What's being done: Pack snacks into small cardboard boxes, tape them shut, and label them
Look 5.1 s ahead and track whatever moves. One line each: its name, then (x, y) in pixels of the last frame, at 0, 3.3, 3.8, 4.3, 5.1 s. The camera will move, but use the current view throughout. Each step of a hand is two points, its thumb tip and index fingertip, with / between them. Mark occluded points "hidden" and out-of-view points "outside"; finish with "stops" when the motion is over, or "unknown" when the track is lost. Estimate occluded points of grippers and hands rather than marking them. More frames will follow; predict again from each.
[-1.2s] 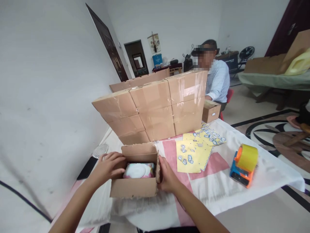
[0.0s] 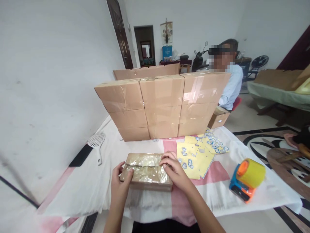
strip of clear tape: hidden (68, 220) (92, 209) (132, 212) (125, 215)
left hand: (130, 169)/(124, 164) (61, 224)/(72, 214) (82, 212)/(82, 198) (135, 215)/(116, 199) (129, 224)/(107, 230)

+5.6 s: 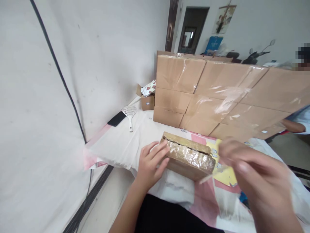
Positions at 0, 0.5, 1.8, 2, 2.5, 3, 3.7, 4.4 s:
small cardboard box with glossy taped flaps: (187, 157) (185, 158) (180, 155) (179, 154) (180, 154) (181, 153) stops
strip of clear tape: (211, 170) (179, 143) hidden hidden hidden hidden hidden hidden
left hand: (164, 156)/(168, 148) (169, 154)/(173, 146) (178, 164)/(183, 156) stops
right hand: (242, 165)/(233, 169) (179, 143)/(180, 146) (214, 153)/(217, 152) (217, 153)/(221, 153) (220, 168)/(218, 162) (220, 169)/(218, 162) (221, 163)/(218, 163) (210, 162)/(209, 164)

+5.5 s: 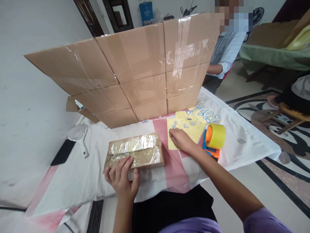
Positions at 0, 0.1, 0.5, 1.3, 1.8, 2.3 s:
small white label sticker: hidden (171, 136) (173, 156) (164, 169) hidden hidden
left hand: (134, 167)/(133, 158) (134, 167)/(133, 158) (143, 171)/(145, 166) (151, 170)/(154, 167) (117, 151)/(116, 150) (119, 153)/(116, 150)
right hand: (173, 137)/(170, 139) (172, 137)/(170, 138) (172, 158)/(174, 157) (171, 169)/(170, 172) (164, 154)/(160, 155) (161, 161)/(159, 144)

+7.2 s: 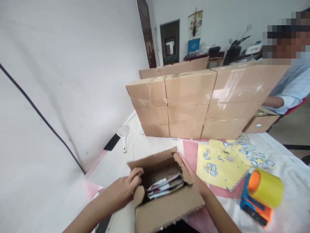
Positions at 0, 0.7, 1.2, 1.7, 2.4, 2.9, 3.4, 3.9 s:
small cardboard box with torn side flap: (166, 190) (160, 182) (162, 176) (164, 177) (162, 183) (160, 186) (159, 186) (159, 174)
white and brown snack packets: (165, 186) (167, 176) (120, 154) (134, 167) (85, 164) (164, 182) (161, 177) (161, 177)
left hand: (125, 192)/(138, 185) (164, 185)/(162, 175) (116, 162)/(116, 161) (137, 165)/(133, 158) (103, 163)/(99, 160) (147, 181)/(149, 176) (126, 192)/(120, 170) (134, 187)/(132, 176)

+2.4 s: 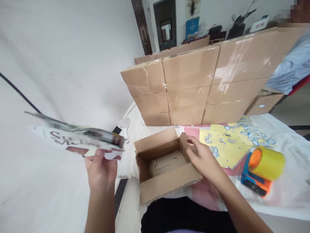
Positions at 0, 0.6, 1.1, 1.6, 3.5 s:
small cardboard box with torn side flap: (166, 166) (164, 168) (163, 167) (163, 158) (165, 151)
white and brown snack packets: (80, 137) (168, 162) (165, 156) (165, 156) hidden
orange and blue tape dispenser with yellow roll: (262, 170) (262, 170) (262, 170) (262, 170) (213, 174)
left hand: (105, 148)/(101, 147) (151, 165)/(152, 160) (131, 175)/(124, 156) (139, 171)/(136, 161) (203, 182)/(206, 181)
right hand: (187, 148)/(182, 137) (198, 150)/(194, 149) (203, 150)/(199, 149) (193, 151)/(183, 144) (230, 179)/(203, 169)

